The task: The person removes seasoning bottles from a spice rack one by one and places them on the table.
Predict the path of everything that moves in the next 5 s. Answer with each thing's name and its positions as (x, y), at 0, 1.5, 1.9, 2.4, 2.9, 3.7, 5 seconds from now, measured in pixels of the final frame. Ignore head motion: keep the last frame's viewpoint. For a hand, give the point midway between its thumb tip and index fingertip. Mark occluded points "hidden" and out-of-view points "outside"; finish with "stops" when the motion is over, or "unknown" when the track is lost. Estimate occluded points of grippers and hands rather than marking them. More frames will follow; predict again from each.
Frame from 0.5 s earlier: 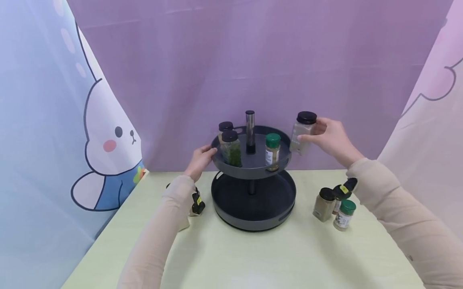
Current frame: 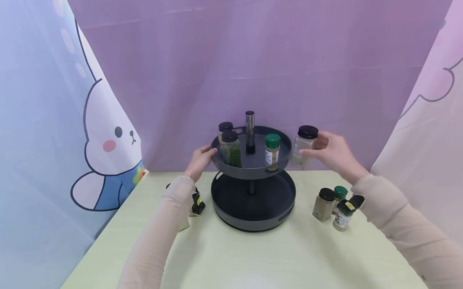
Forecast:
black-capped jar of pale seasoning: (304, 146) (313, 201) (312, 209) (314, 214) (315, 216) stops
right hand: (302, 147) (312, 200) (312, 208) (314, 213) (314, 213) (315, 215) (309, 146)

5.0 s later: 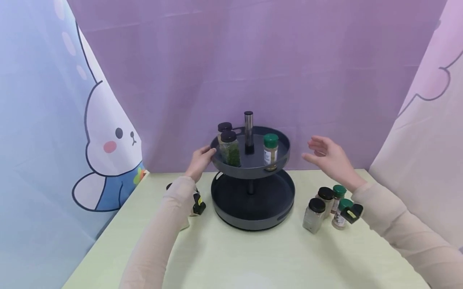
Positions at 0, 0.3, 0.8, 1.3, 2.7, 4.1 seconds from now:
right hand: (306, 145) (299, 140) (285, 137) (278, 137) (258, 149) unknown

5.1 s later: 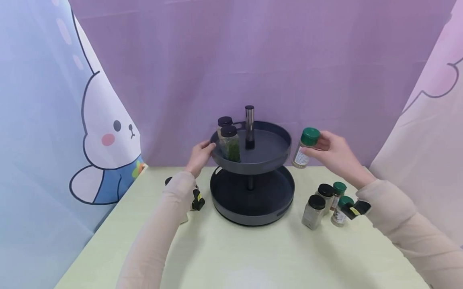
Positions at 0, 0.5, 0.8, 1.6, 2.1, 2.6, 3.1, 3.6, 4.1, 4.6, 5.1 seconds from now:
green-capped labeled spice bottle: (305, 148) (320, 167) (324, 180) (340, 206) (340, 218) (335, 221) (333, 223) stops
right hand: (302, 143) (318, 164) (322, 175) (337, 202) (338, 216) (334, 218) (332, 219) (331, 220) (331, 220) (332, 220) (336, 208)

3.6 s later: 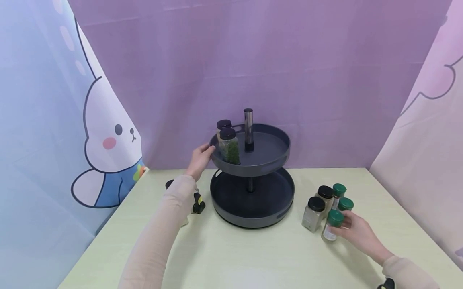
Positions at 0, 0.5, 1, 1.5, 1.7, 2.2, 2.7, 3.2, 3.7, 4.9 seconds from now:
right hand: (331, 222) (331, 222) (332, 221) (335, 210) (334, 197) (315, 162) (291, 142) (285, 142) (286, 143) unknown

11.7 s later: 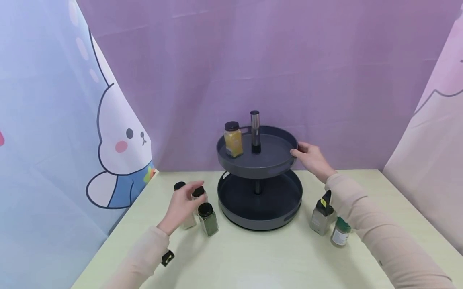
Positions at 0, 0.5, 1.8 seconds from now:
left hand: (204, 188) (215, 143) unknown

